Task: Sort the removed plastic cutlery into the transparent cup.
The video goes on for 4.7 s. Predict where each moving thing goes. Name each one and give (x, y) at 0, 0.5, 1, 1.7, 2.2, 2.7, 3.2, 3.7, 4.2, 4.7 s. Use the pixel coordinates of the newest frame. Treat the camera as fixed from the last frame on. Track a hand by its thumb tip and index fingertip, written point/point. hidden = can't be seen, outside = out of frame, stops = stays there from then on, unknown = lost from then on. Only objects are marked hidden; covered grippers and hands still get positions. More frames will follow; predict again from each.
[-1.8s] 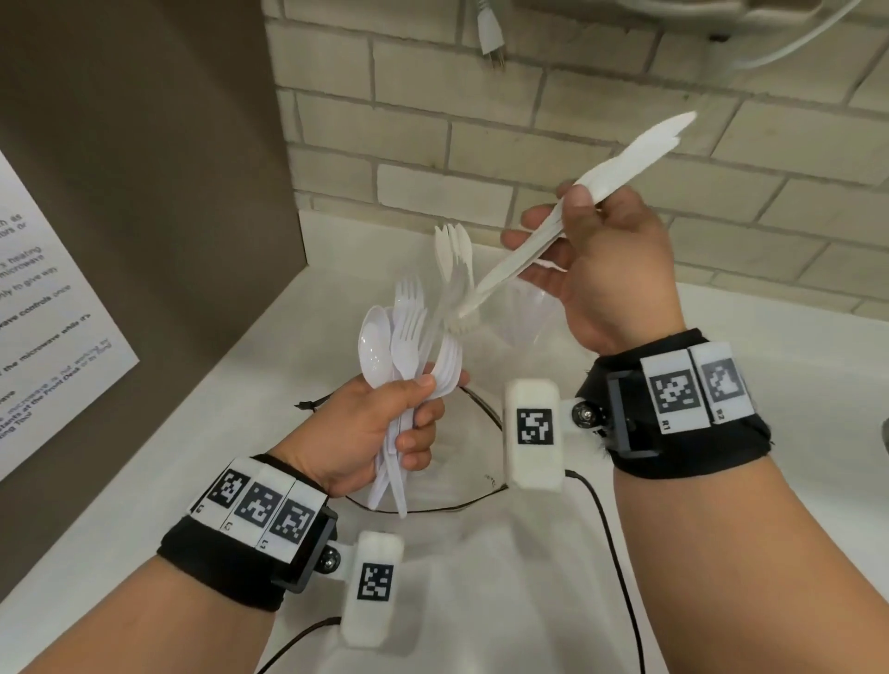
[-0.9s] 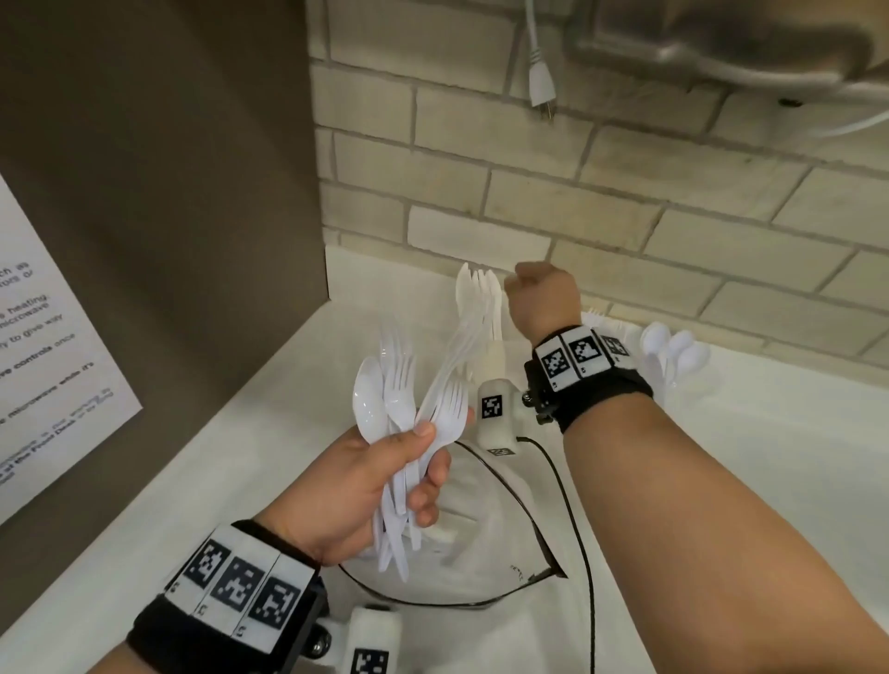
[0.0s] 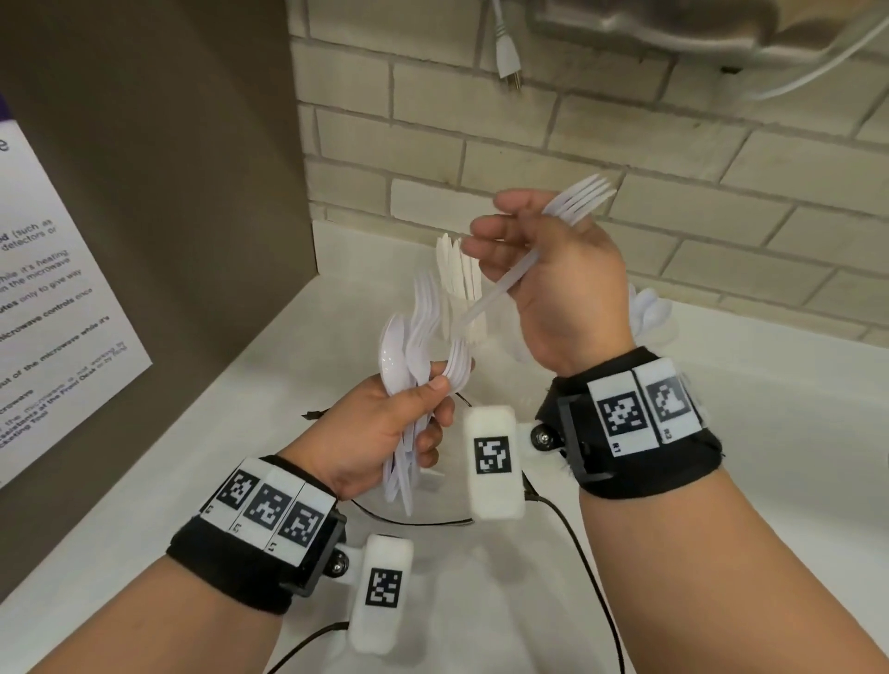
bunch of white plastic cutlery: (407, 389) (404, 380) (395, 383) (415, 408) (423, 415) (406, 401) (415, 387) (415, 386) (421, 384) (456, 386)
white plastic forks: (535, 254) (457, 330) (511, 298) (509, 327) (507, 322) (507, 325) (592, 226) (557, 267) hidden hidden
left hand: (451, 378)/(473, 371) (438, 361)/(460, 369) (429, 360)/(456, 355) (446, 367)/(497, 397) (471, 398)/(490, 408) (451, 387)/(466, 392) (462, 366)/(477, 376) (466, 362)/(478, 372) (480, 381)/(471, 383) (494, 381)/(494, 398)
right hand: (522, 225)/(500, 205) (437, 336)/(452, 354) (539, 264)/(522, 260) (482, 282)/(472, 304) (494, 286)/(497, 271) (483, 303)/(475, 292) (565, 225)/(581, 204) (538, 250)/(577, 227) (533, 273)/(528, 250) (458, 355)/(452, 279)

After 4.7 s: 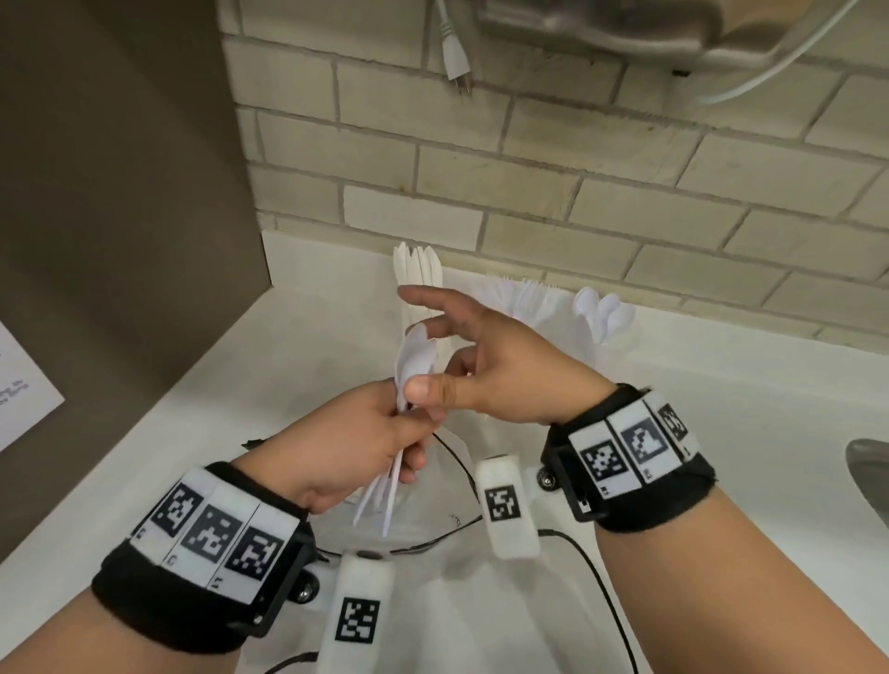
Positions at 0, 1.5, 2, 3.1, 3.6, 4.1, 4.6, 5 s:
bunch of white plastic cutlery: (403, 414) (604, 314) hidden hidden hidden hidden hidden hidden
bunch of white plastic cutlery: hidden (421, 522) (421, 522) (372, 549) (373, 540) (383, 527) (384, 492) (469, 429)
clear plastic bag with dark rim: (414, 507) (439, 497) (420, 513) (392, 531) (390, 543) (395, 552) (388, 552) (391, 531)
left hand: (446, 405)/(447, 423) (432, 571)/(443, 472) (441, 549)/(437, 474) (386, 590)/(367, 495) (375, 581)/(373, 475) (356, 527)/(362, 508) (351, 540)/(349, 469) (356, 495)/(369, 465)
right hand: (402, 382)/(395, 297) (605, 312)/(614, 312) (429, 465)/(413, 459) (376, 585)/(393, 529) (392, 555)/(413, 532) (405, 544)/(416, 513) (404, 519)/(404, 489) (425, 443)/(431, 445)

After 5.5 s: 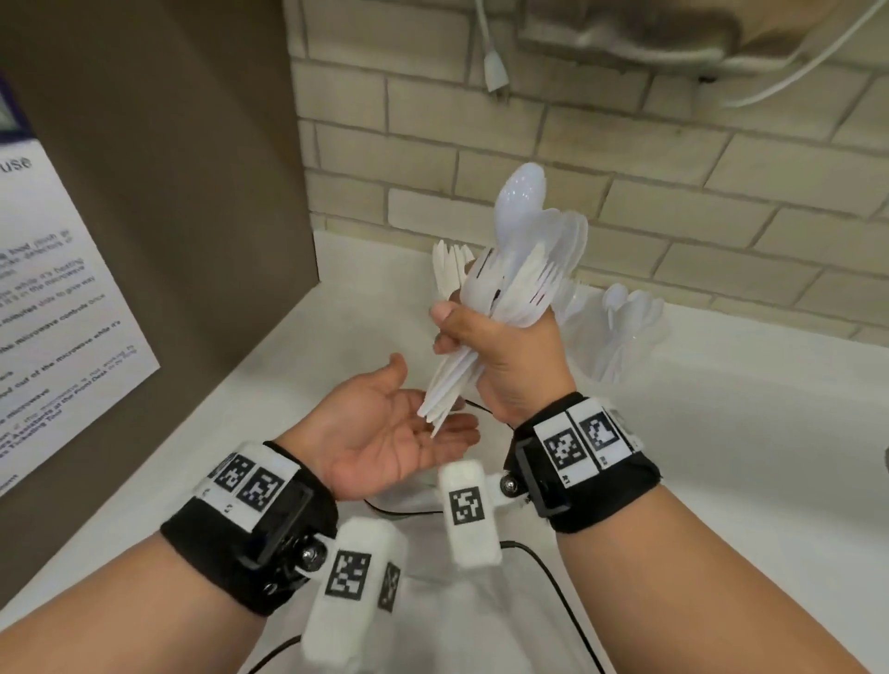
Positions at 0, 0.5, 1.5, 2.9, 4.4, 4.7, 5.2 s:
bunch of white plastic cutlery: (500, 299) (477, 315) (375, 334) (439, 345) (435, 387) (443, 397) (443, 395)
white plastic knives: hidden hidden hidden hidden (519, 322) (540, 310) (523, 299)
left hand: (405, 352)/(466, 409) (410, 319)/(469, 368) (409, 322)/(406, 344) (468, 369)/(430, 351) (468, 405)/(493, 387) (474, 413)/(497, 404) (463, 413)/(490, 405)
right hand: (433, 315)/(455, 301) (414, 341)/(431, 343) (428, 328)/(458, 339) (487, 295)/(484, 303) (472, 302)/(464, 311) (494, 277)/(497, 291) (506, 268)/(500, 282)

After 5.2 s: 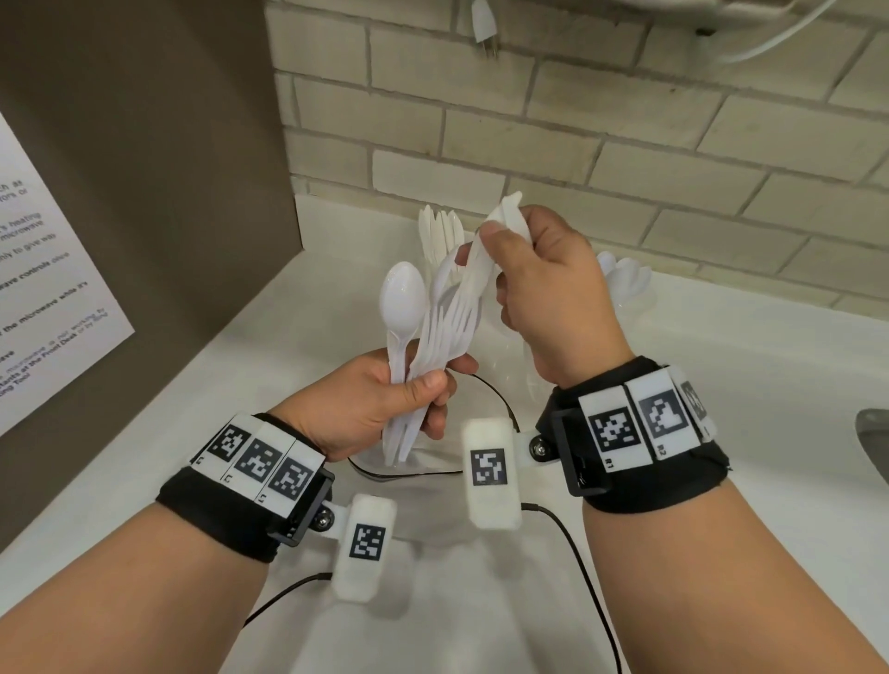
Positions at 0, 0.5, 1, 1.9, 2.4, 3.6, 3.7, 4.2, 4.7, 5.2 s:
bunch of white plastic cutlery: (424, 354) (419, 347) (405, 295) (343, 313) (352, 313) (440, 308) (446, 310) (437, 312) (444, 306) (457, 306)
white plastic knives: (507, 257) (650, 173) (474, 289) (509, 172) (466, 225) hidden hidden hidden hidden hidden
white plastic forks: hidden hidden hidden hidden hidden hidden hidden (493, 330) (526, 306) (539, 301)
left hand: (445, 374)/(473, 368) (445, 363)/(451, 363) (428, 321)/(399, 312) (371, 314)/(375, 321) (374, 313)/(381, 312) (466, 314)/(471, 320) (470, 320)/(480, 320) (454, 323)/(469, 333) (460, 325)/(467, 337) (478, 311)/(479, 331)
right hand: (490, 225)/(484, 239) (712, 100)/(671, 109) (399, 290)/(434, 304) (501, 134)/(503, 125) (447, 205)/(457, 198) (450, 304)/(456, 318) (457, 302)/(462, 320) (499, 301)/(471, 313) (528, 286)/(527, 292) (483, 291)/(484, 313)

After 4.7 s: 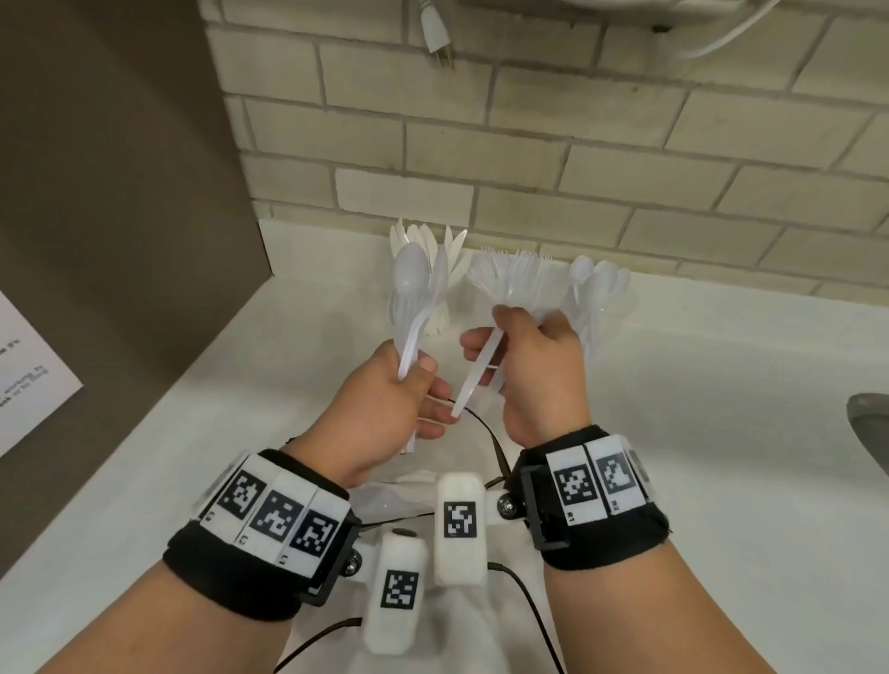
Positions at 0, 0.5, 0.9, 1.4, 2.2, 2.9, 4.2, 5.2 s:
bunch of white plastic cutlery: (413, 333) (426, 334) (421, 346) (406, 337) (402, 336) (404, 330) (606, 283) hidden
white plastic forks: (500, 327) (513, 321) (514, 323) (511, 322) (559, 222) hidden hidden hidden
bunch of white plastic cutlery: (392, 495) (392, 495) (392, 495) (392, 495) (392, 495) (392, 495) (392, 495) (419, 504)
clear plastic bag with dark rim: (431, 466) (431, 466) (431, 466) (431, 466) (431, 466) (431, 466) (434, 489) (420, 509)
left hand: (432, 353)/(441, 364) (447, 339)/(452, 357) (433, 349)/(453, 358) (408, 335)/(431, 379) (407, 344)/(431, 359) (409, 343)/(431, 348) (409, 555)/(434, 434) (431, 542)/(402, 441)
right hand: (500, 305)/(500, 311) (452, 315)/(456, 337) (457, 311)/(466, 305) (466, 317)/(469, 318) (529, 215)/(527, 203) (514, 230)/(502, 220) (606, 260)/(614, 262) (442, 548)/(429, 471)

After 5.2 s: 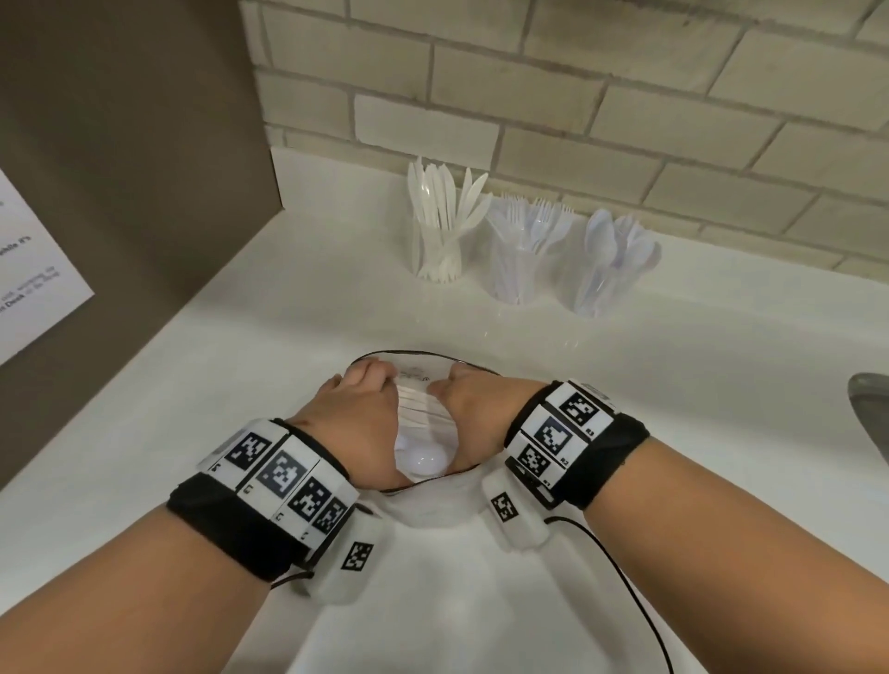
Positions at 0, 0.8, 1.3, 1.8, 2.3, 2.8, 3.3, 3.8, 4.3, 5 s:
bunch of white plastic cutlery: (424, 435) (421, 462) (417, 437) (412, 437) (408, 445) (390, 446) (390, 438) (399, 414) (462, 348) (464, 367)
clear plastic bag with dark rim: (424, 442) (425, 459) (422, 458) (418, 450) (415, 447) (403, 446) (393, 453) (387, 444) (404, 434) (409, 459)
left hand: (434, 471)/(410, 377) (423, 498)/(404, 394) (413, 484)/(401, 400) (408, 476)/(396, 391) (389, 495)/(382, 413) (389, 494)/(391, 406) (371, 484)/(391, 389) (377, 461)/(386, 393) (368, 483)/(387, 388) (384, 528)/(408, 441)
right hand: (443, 477)/(434, 408) (456, 501)/(426, 423) (426, 491)/(425, 405) (432, 483)/(417, 401) (431, 484)/(397, 408) (421, 469)/(407, 428) (414, 471)/(393, 435) (416, 455)/(410, 431) (415, 371)/(426, 354) (427, 396)/(430, 398)

